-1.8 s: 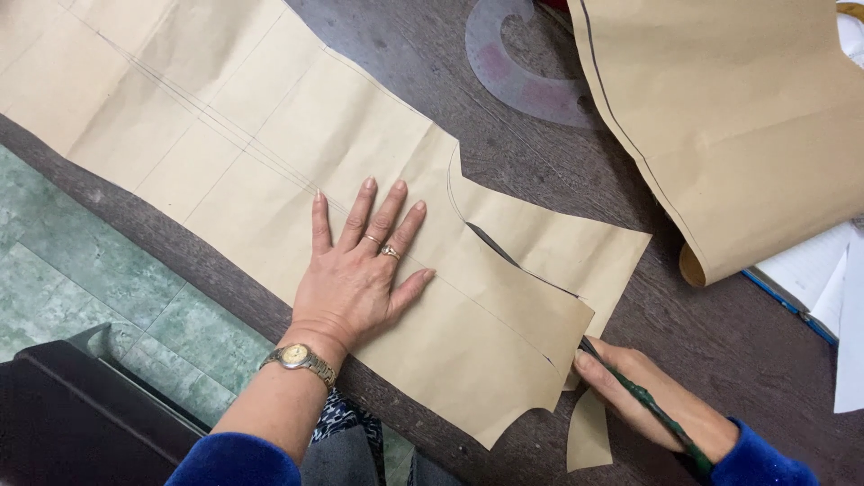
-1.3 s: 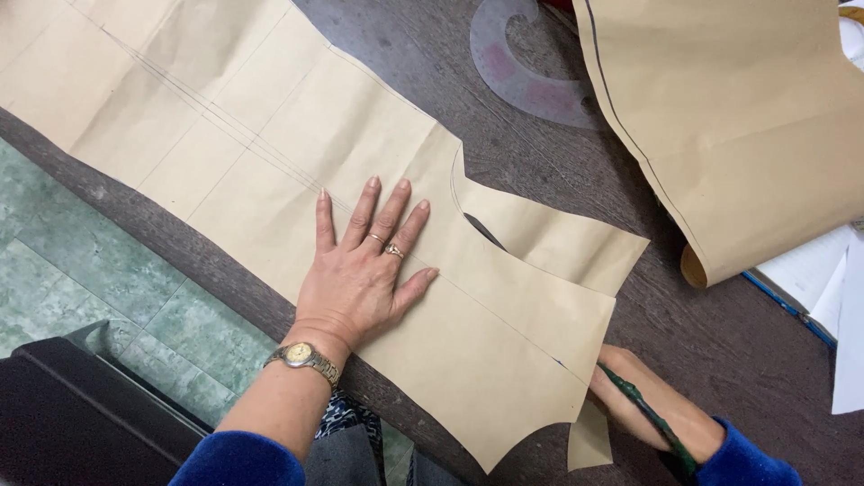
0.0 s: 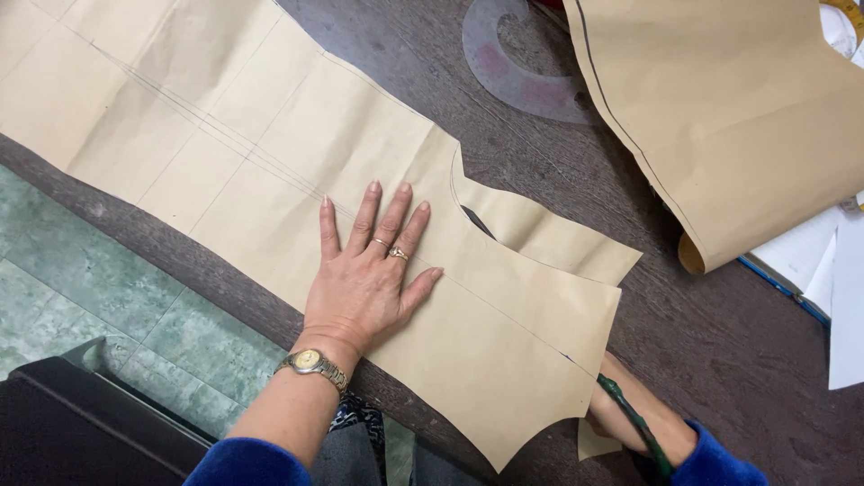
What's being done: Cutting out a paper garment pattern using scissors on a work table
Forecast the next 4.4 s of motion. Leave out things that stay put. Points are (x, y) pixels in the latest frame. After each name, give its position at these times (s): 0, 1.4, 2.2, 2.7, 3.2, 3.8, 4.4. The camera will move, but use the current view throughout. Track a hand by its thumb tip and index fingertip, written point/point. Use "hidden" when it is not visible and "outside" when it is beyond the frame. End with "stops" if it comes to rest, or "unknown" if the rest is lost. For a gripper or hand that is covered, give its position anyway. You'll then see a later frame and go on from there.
green-handled scissors: (610, 389) (593, 428) (537, 356) (520, 367) (527, 357) (530, 352) (525, 349)
tan paper garment pattern with pencil lines: (279, 180) (292, 174) (229, 121) (216, 104) (229, 112) (237, 116) (236, 117)
left hand: (440, 273)/(427, 205) (498, 297)/(466, 203) (340, 242)/(400, 170) (350, 242)/(402, 191) (355, 256)/(420, 221) stops
right hand: (534, 340)/(521, 340) (441, 374)/(433, 346) (517, 350)/(498, 364) (500, 370)/(517, 364) (511, 363)/(501, 382) (523, 362)/(502, 378) (509, 361)/(509, 390)

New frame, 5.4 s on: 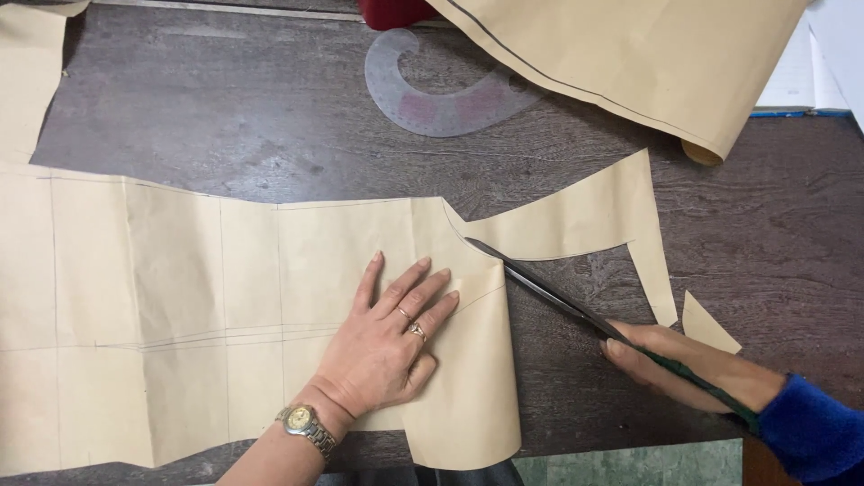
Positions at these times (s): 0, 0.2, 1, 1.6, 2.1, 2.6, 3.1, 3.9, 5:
green-handled scissors: (610, 332) (609, 329) (608, 334) (599, 338) (594, 342) (579, 342) (567, 345) (545, 356) (517, 360)
tan paper garment pattern with pencil lines: (254, 324) (253, 323) (254, 324) (254, 324) (254, 323) (253, 323) (251, 325) (243, 323) (225, 318)
left hand: (429, 355)/(456, 297) (429, 354)/(456, 297) (430, 353)/(455, 297) (430, 354)/(455, 298) (430, 353)/(454, 297) (429, 353)/(452, 293) (426, 351)/(451, 292) (424, 351)/(445, 287) (408, 323)/(409, 239)
right hand: (606, 352)/(625, 374) (605, 349)/(599, 368) (600, 352)/(597, 373) (588, 353)/(610, 377) (587, 359)/(600, 382) (567, 352)/(590, 388) (590, 397)/(567, 351) (539, 372)/(532, 364) (501, 358)/(476, 377)

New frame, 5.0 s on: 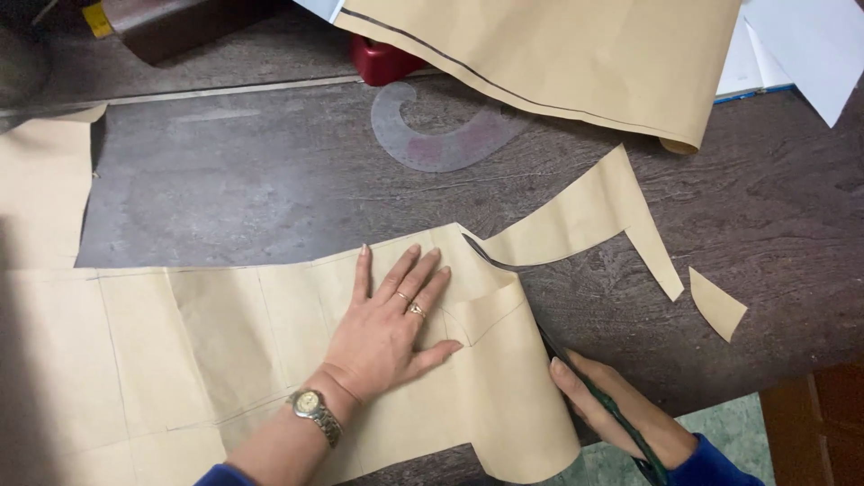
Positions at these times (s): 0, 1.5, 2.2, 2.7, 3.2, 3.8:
green-handled scissors: (563, 359) (555, 361) (547, 363) (541, 359) (538, 357) (532, 355)
right hand: (549, 361)/(527, 382) (538, 358)/(546, 397) (535, 363)/(537, 398) (528, 359)/(504, 371) (525, 358)/(497, 365) (518, 353)/(494, 374)

